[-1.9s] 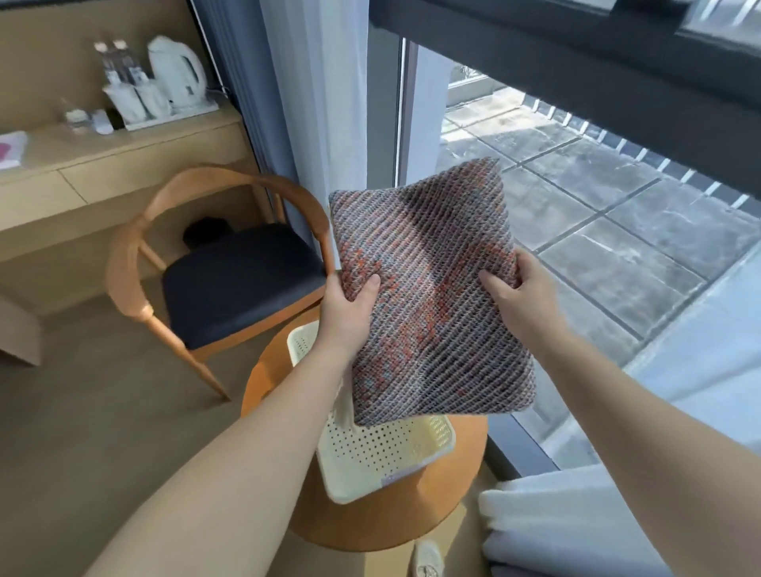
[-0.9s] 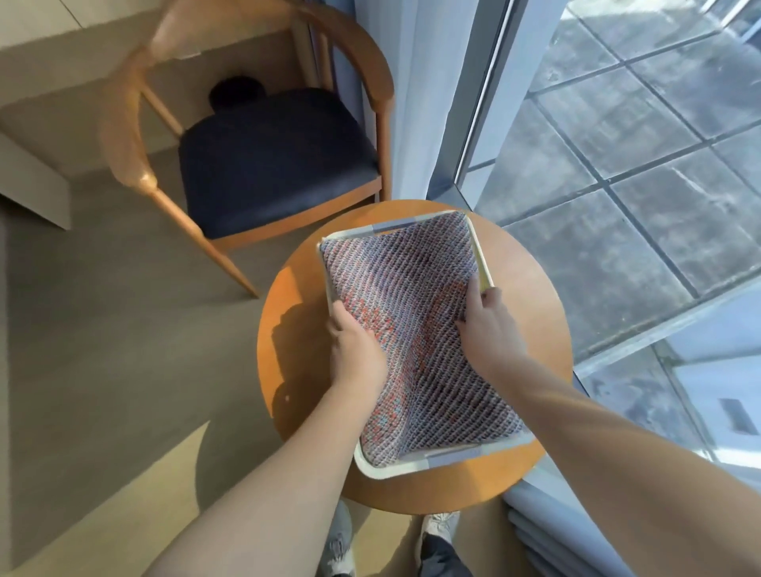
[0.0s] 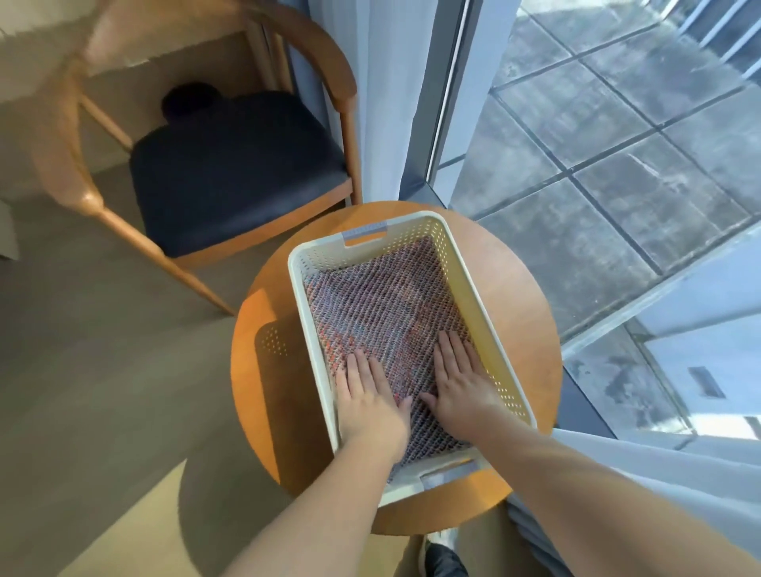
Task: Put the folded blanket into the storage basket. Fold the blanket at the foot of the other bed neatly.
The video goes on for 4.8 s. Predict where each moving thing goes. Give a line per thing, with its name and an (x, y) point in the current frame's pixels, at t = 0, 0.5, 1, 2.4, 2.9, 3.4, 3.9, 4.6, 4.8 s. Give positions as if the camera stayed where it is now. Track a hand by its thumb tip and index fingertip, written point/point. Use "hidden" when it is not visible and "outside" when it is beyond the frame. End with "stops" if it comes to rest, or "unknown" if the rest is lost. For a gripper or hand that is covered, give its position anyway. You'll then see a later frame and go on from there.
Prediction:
left hand: (405, 387)/(367, 350) (404, 385)/(366, 337) outside unknown
right hand: (418, 385)/(440, 339) (425, 384)/(448, 332) (29, 297)/(102, 129) unknown

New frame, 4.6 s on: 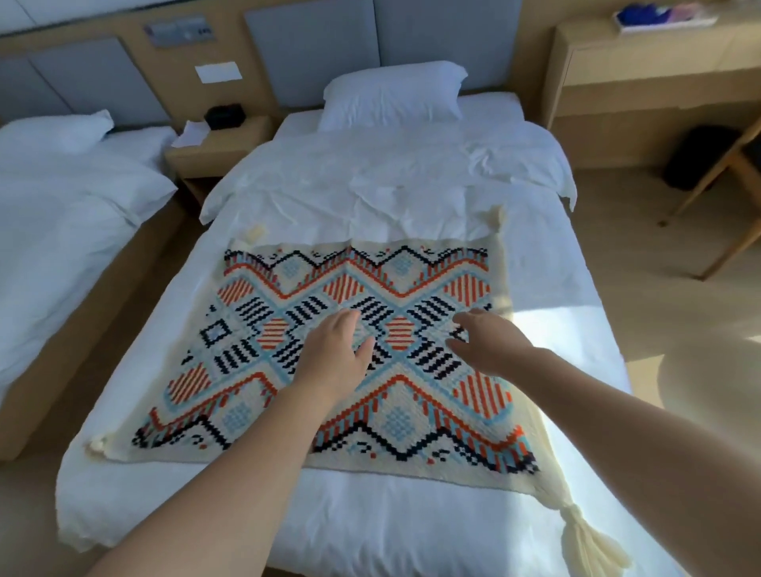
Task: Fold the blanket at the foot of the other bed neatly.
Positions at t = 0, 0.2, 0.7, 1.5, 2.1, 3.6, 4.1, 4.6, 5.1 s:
patterned knit blanket with tassels: (333, 333) (333, 333) (333, 333) (333, 333) (358, 322) (345, 348) (355, 378) (357, 392) (341, 392)
left hand: (371, 331)/(356, 303) (383, 308)/(370, 282) (418, 300)/(410, 279) (420, 300)/(412, 283) (417, 265)/(416, 240) (371, 352)/(369, 360) (365, 422)/(369, 423) (363, 459)/(367, 449) (310, 467)/(318, 438)
right hand: (446, 336)/(454, 323) (447, 313)/(455, 304) (463, 306)/(466, 290) (475, 257)/(475, 240) (494, 254)/(487, 253) (546, 347)/(541, 353) (569, 429)/(568, 436) (561, 480)/(560, 483) (517, 472)/(507, 471)

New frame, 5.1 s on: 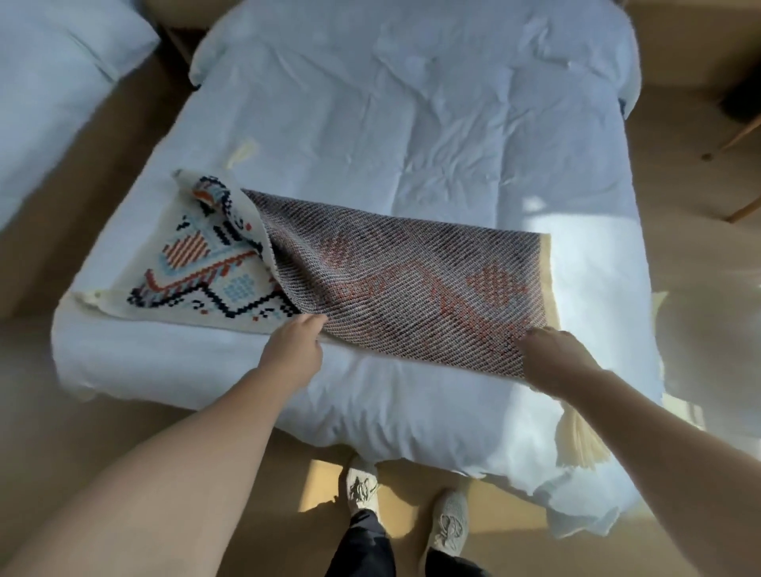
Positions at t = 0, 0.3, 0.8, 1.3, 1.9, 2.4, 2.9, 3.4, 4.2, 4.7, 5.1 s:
patterned knit blanket with tassels: (345, 285) (345, 285) (345, 285) (345, 285) (316, 277) (307, 274) (310, 278) (306, 275) (333, 290) stops
left hand: (315, 337)/(325, 311) (229, 346)/(240, 310) (30, 317)/(56, 283) (41, 248)/(66, 229) (121, 210)/(141, 203) (173, 180)/(209, 171) (156, 217)/(145, 221) (98, 274)/(101, 277) (173, 323)/(191, 294) (307, 319)/(310, 289) (366, 318)/(369, 285)
right hand: (538, 359)/(526, 359) (435, 310)/(425, 313) (220, 277)/(233, 278) (197, 229)/(189, 237) (225, 198)/(238, 207) (197, 210)/(199, 217) (217, 246)/(208, 245) (185, 298)/(183, 296) (257, 324)/(265, 296) (373, 332)/(403, 315) (426, 321)/(456, 304)

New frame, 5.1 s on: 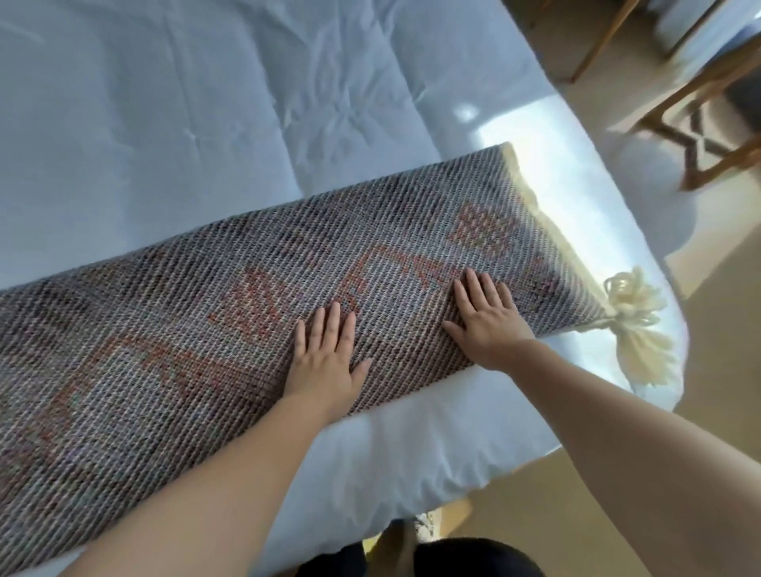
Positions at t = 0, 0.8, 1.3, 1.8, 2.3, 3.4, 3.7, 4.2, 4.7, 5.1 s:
patterned knit blanket with tassels: (268, 327) (268, 327) (287, 332) (294, 321) (320, 311) (196, 379) (157, 387) (75, 402) outside outside
left hand: (369, 353)/(346, 308) (596, 277)/(573, 242) (581, 281)/(571, 273) (573, 266)/(559, 251) (597, 286)/(592, 278) outside/(152, 551) outside outside outside outside
right hand: (444, 318)/(459, 276) (519, 175)/(506, 139) (509, 136)/(514, 141) (520, 109)/(504, 106) (546, 85)/(503, 84) outside outside outside outside outside

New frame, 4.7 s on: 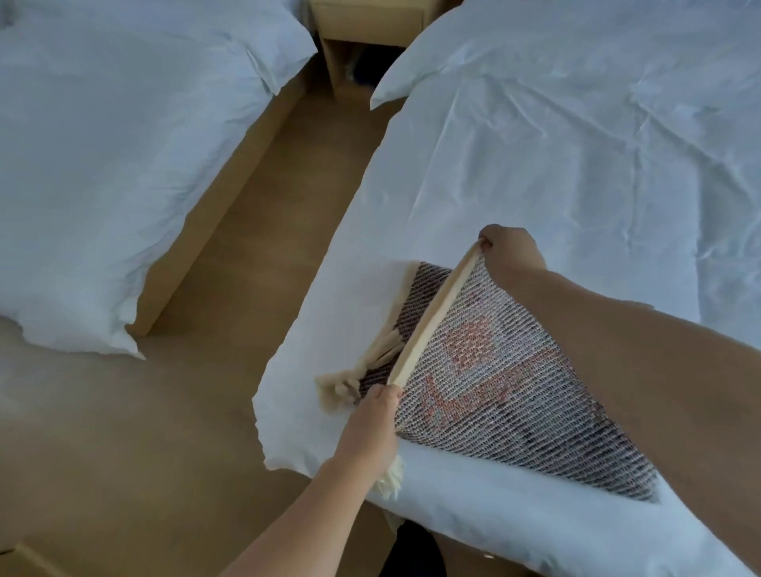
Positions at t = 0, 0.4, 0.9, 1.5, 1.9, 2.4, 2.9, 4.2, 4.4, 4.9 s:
patterned knit blanket with tassels: (499, 381) (467, 363) (468, 368) (492, 367) (492, 367) (492, 367) (492, 367) (448, 355) (441, 358) (438, 357)
left hand: (386, 415)/(401, 386) (363, 402)/(378, 376) (365, 396)/(371, 372) (480, 384)/(463, 350) (562, 401)/(543, 365) (573, 422)/(557, 383) (647, 469)/(646, 430) (404, 399)/(408, 365) (386, 393)/(391, 357) (379, 398)/(380, 362)
right hand: (502, 243)/(484, 252) (446, 258)/(437, 262) (424, 267)/(419, 265) (503, 306)/(526, 284) (598, 331)/(626, 310) (593, 449)/(614, 424) (644, 344)/(659, 321) (429, 268)/(435, 275) (415, 265)/(421, 273) (402, 280)/(414, 276)

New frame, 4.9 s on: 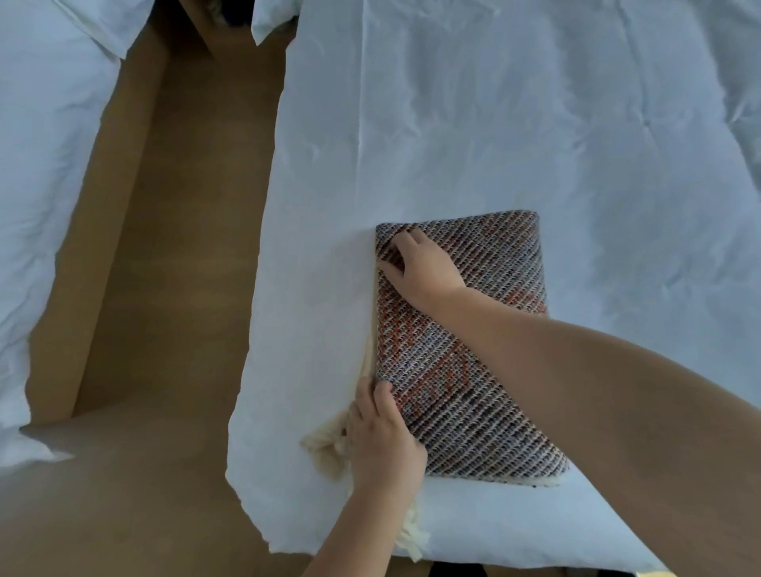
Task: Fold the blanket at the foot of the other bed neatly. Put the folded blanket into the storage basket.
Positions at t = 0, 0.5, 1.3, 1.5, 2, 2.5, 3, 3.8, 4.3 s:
patterned knit blanket with tassels: (464, 351) (465, 346) (464, 348) (482, 353) outside hidden hidden hidden hidden
left hand: (405, 440)/(388, 386) (422, 348)/(396, 309) (413, 323)/(389, 324) (432, 312)/(408, 310) outside unknown
right hand: (382, 259)/(396, 248) (469, 254)/(493, 216) (509, 337)/(525, 323) (522, 339)/(536, 323) outside unknown

